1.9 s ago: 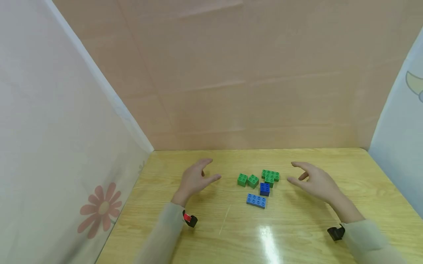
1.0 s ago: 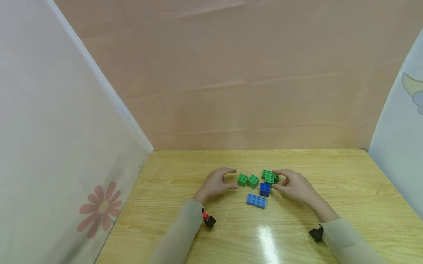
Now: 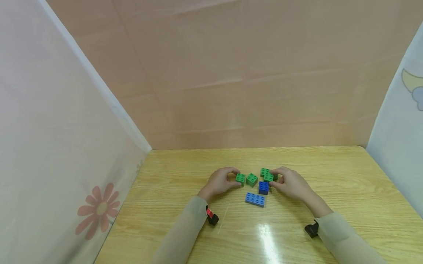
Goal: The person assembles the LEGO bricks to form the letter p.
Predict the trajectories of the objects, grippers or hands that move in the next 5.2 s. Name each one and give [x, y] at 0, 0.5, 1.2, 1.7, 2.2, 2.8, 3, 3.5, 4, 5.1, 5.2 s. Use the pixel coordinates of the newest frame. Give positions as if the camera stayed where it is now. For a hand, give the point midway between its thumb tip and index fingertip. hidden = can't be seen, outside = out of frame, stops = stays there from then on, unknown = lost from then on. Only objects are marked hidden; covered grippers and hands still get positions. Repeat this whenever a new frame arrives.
green 2x2 brick: [241, 179] [235, 183] [234, 195] [241, 205] [248, 207] [251, 206] [251, 205] [250, 207] stops
green 2x2 brick: [268, 177] [273, 179] [282, 186] [283, 195] [278, 198] [267, 197] [262, 198] [255, 201] stops
left hand: [245, 181] [240, 186] [239, 200] [246, 209] [253, 212] stops
right hand: [275, 180] [280, 180] [287, 187] [290, 197] [284, 201] [273, 199] [268, 200] [260, 203] [258, 203] stops

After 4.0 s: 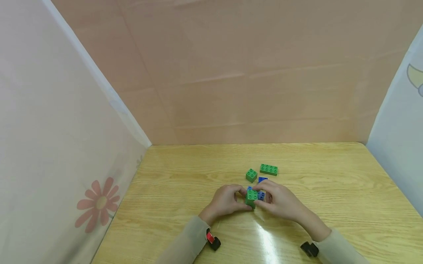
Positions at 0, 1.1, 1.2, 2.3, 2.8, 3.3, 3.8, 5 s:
light blue 2x4 plate: [260, 195] [260, 195] [260, 195] [260, 195] [260, 195] [260, 195] [258, 194] [264, 184]
right hand: [257, 199] [255, 199] [256, 199] [261, 198] [264, 198] [264, 198] [265, 198] [272, 187]

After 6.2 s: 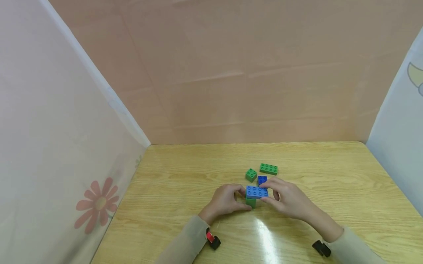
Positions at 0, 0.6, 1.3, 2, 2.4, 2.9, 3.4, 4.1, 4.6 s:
right hand: [265, 196] [263, 196] [265, 197] [265, 197] [267, 196] [272, 186] [271, 184] stops

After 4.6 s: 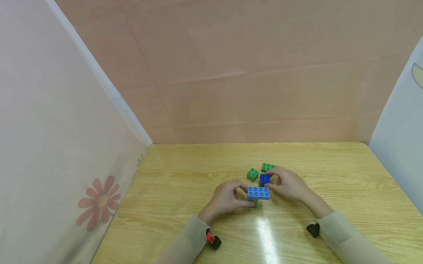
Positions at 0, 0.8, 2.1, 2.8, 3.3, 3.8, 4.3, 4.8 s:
dark blue 2x2 brick: [265, 180] [265, 174] [254, 187] stops
right hand: [270, 182] [270, 177] [259, 190] [258, 191] [256, 192] [257, 192] [258, 189] [260, 174]

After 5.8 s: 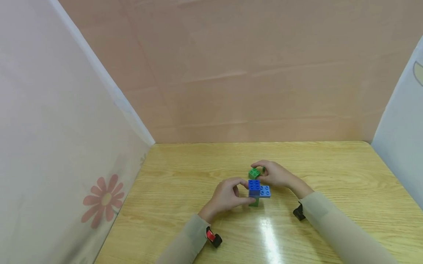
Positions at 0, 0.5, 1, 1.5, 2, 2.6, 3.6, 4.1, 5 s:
green 2x2 brick: [254, 173] [254, 174] [262, 172] [270, 171] [273, 177] [271, 185] stops
right hand: [258, 175] [260, 178] [267, 175] [275, 173] [279, 179] [276, 187] [276, 190] [276, 190] [280, 186]

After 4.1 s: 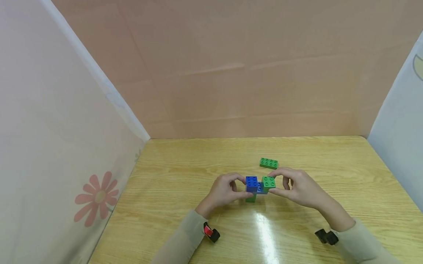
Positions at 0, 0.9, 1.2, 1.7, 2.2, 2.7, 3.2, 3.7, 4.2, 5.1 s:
green 2x4 plate: [268, 163] [268, 163] [268, 163] [268, 163] [268, 163] [268, 163] [268, 162] [266, 160] [261, 164] [256, 177]
right hand: [274, 187] [278, 183] [283, 174] [280, 165] [276, 162] [276, 165] [276, 163] [274, 162] [270, 168] [266, 180]

